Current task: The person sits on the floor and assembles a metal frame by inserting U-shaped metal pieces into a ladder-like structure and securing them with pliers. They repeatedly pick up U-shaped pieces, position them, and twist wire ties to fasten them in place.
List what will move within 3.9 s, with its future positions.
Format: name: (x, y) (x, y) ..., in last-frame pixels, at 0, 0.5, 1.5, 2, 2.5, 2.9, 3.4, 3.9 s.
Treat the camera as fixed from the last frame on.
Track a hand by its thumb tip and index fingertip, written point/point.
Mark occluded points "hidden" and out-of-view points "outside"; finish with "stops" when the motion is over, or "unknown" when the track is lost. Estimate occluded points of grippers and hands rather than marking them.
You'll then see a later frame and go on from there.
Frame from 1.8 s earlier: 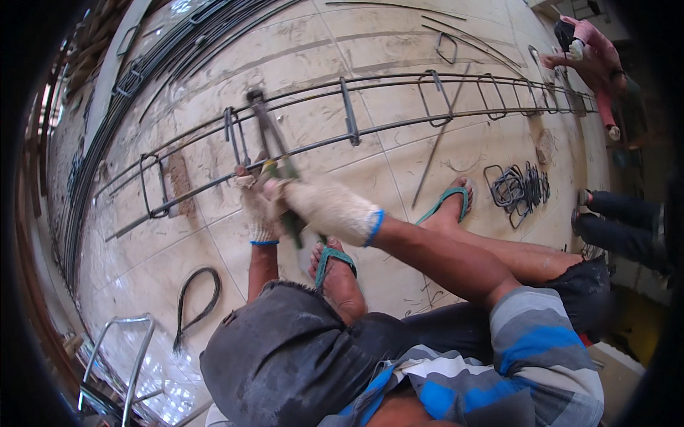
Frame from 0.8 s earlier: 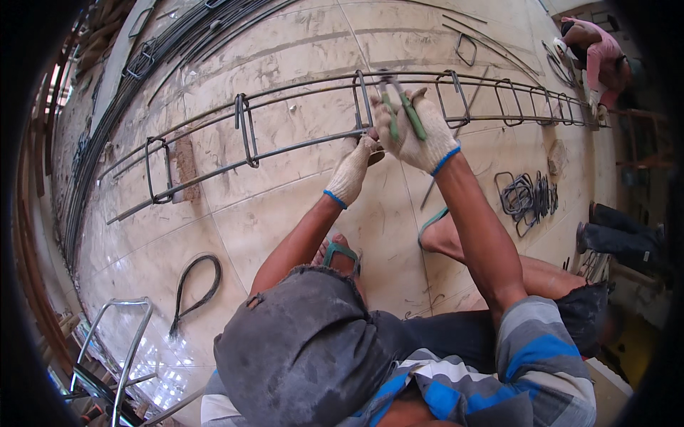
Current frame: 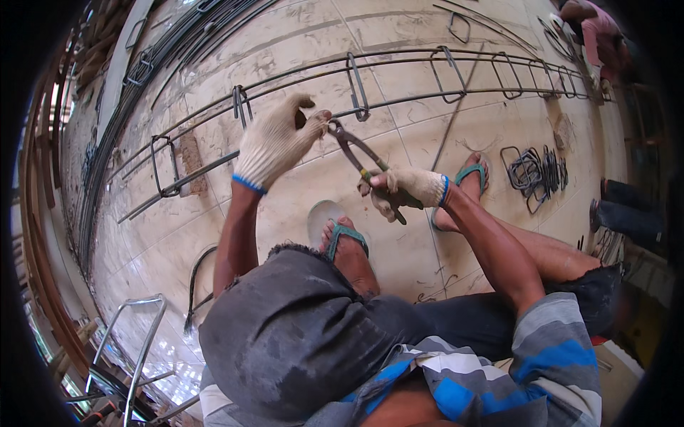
green-handled pliers: (363, 169) (322, 163) (293, 124) (268, 107) (268, 105) (280, 99) (214, 151) (165, 165)
left hand: (315, 112)/(305, 105) (243, 151)/(214, 91) (246, 155)/(216, 124) (245, 145)/(239, 153) (253, 143)/(253, 151) (252, 142)/(255, 152) (168, 196)/(173, 197) (161, 181)/(174, 179)
right hand: (372, 180)/(363, 194) (328, 177)/(311, 190) (286, 119)/(280, 146) (259, 92)/(249, 121) (256, 95)/(247, 122) (273, 87)/(265, 117) (212, 140)/(211, 164) (159, 142)/(158, 171)

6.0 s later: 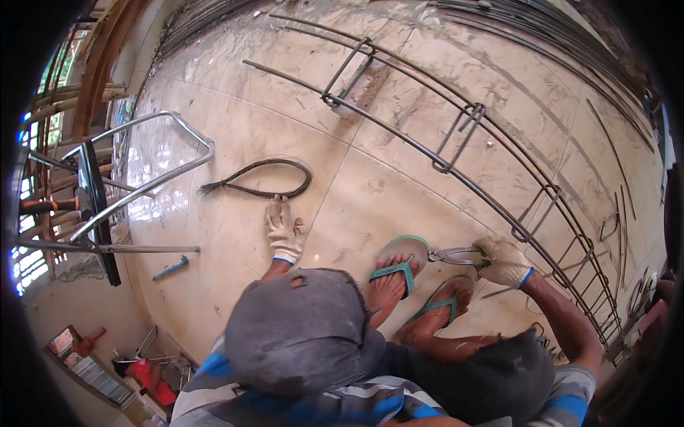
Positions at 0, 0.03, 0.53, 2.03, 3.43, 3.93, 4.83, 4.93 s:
green-handled pliers: (466, 256) (467, 259) (459, 204) (373, 72) (383, 77) (385, 73) (462, 176) (489, 180)
long rebar cage with stirrups: (534, 211) (534, 211) (534, 211) (535, 196) (543, 205) (540, 201) (545, 217) (545, 217)
left hand: (298, 220)/(285, 199) (299, 222)/(286, 200) (304, 216)/(291, 197) (351, 83)/(345, 85) (353, 83)/(346, 87) (352, 77)/(344, 82) (437, 127)/(421, 105) (452, 142)/(434, 118)
right hand: (479, 270)/(476, 249) (479, 273)/(476, 252) (480, 240)/(485, 208) (392, 65)/(367, 74) (405, 61)/(381, 74) (401, 59)/(380, 78) (470, 179)/(435, 189) (497, 171)/(464, 175)

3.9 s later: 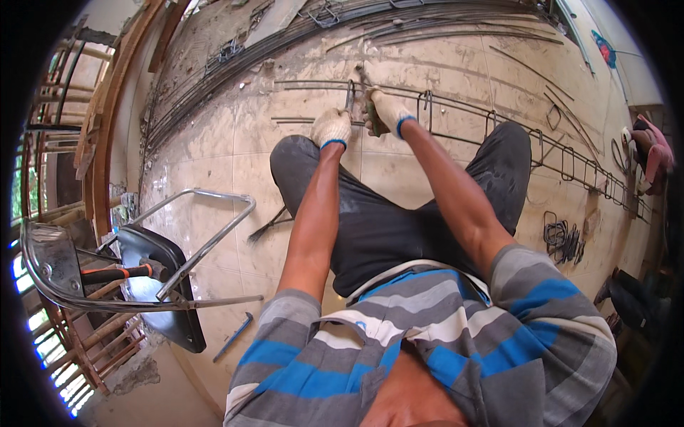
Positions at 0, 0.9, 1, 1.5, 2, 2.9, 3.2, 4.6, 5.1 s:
green-handled pliers: (369, 98) (446, 133) (462, 129) (456, 120) (502, 128) (487, 245) (484, 252) hidden hidden
looped bundle of tie wire: (271, 222) (271, 222) (271, 222) (271, 222) (271, 222) (271, 222) (271, 222) (271, 222) (294, 208)
left hand: (346, 108)/(338, 115) (413, 116)/(396, 109) (424, 122)/(406, 114) (438, 122)/(424, 130) (432, 121)/(421, 125) (417, 132)/(410, 133) (426, 136)/(419, 134) (296, 141)/(287, 133) (316, 198)/(312, 202)
right hand: (375, 85)/(367, 102) (445, 132)/(430, 149) (457, 122)/(441, 135) (450, 116)/(434, 130) (505, 125)/(477, 127) (478, 247)/(470, 252) (475, 248)/(468, 256) (525, 180)/(528, 176) (516, 164)/(521, 156)

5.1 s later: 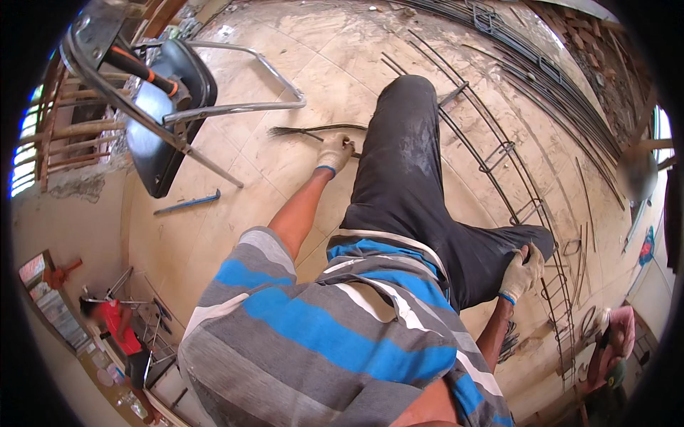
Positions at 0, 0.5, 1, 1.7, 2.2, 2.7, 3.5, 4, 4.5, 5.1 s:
looped bundle of tie wire: (326, 135) (306, 134) (283, 107) (427, 130) (427, 121) (412, 128) (439, 101) (287, 105) (312, 122) (350, 151)
short piece of tie wire: hidden hidden hidden hidden hidden hidden (505, 330) (495, 271) (521, 295) (498, 218)
left hand: (350, 141)/(343, 141) (342, 111)/(352, 119) (291, 96)/(303, 93) (415, 115)/(426, 113) (438, 133)/(439, 122) (425, 118)/(419, 99) (428, 102)/(432, 90) (299, 110)/(302, 114) (306, 143)/(300, 139) (510, 206)/(509, 202)
right hand: (523, 247)/(531, 244) (518, 249)/(525, 246) (473, 207)/(491, 198) (493, 174)/(494, 163) (471, 178)/(465, 173) (471, 183)/(463, 175) (481, 202)/(478, 189) (505, 278)/(499, 283) (518, 292)/(517, 289) (493, 231)/(480, 225)

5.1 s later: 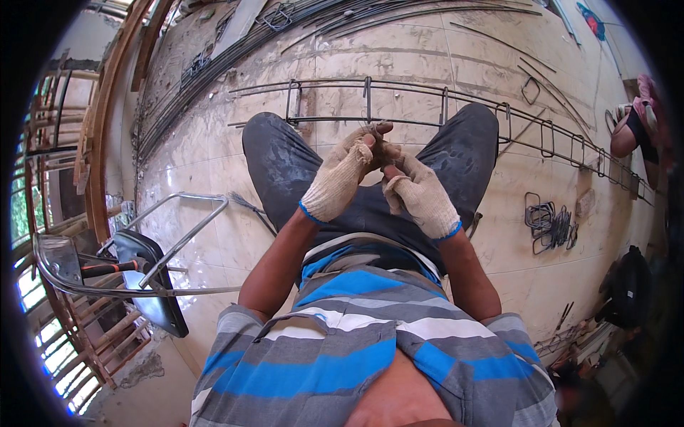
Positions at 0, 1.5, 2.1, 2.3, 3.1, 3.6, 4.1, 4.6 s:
short piece of tie wire: (379, 155) (375, 179) (388, 172) (372, 160) (504, 63) (437, 163) (385, 157) (384, 138)
left hand: (368, 137)/(385, 129) (346, 162)/(358, 164) (366, 145)/(377, 155) (366, 146)/(378, 139) (367, 145)/(357, 124) (367, 133)/(366, 113) (360, 135)/(361, 114) (339, 126)/(355, 133)
right hand: (388, 168)/(379, 173) (408, 180)/(387, 176) (401, 164)/(393, 148) (374, 176)/(366, 168) (519, 111)/(507, 87) (458, 175)/(443, 169) (408, 173)/(400, 158) (403, 154)/(394, 142)

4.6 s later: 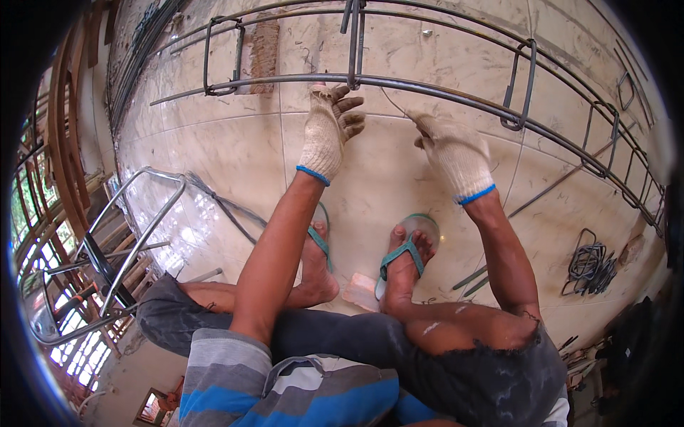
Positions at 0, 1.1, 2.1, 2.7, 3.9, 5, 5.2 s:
short piece of tie wire: (395, 104) (372, 90) (367, 66) (373, 77) (379, 88) (349, 64) (340, 65)
left hand: (314, 82)/(348, 90) (323, 71)/(346, 69) (336, 67)/(346, 66) (335, 77)/(347, 71) (346, 81)/(350, 82) (337, 91)/(333, 74) (333, 93)/(330, 74)
right hand: (426, 138)/(413, 114) (397, 120)/(396, 111) (413, 69)/(391, 63) (399, 78)/(386, 75) (415, 84)/(426, 84) (371, 50)/(357, 41) (348, 48)/(342, 37)

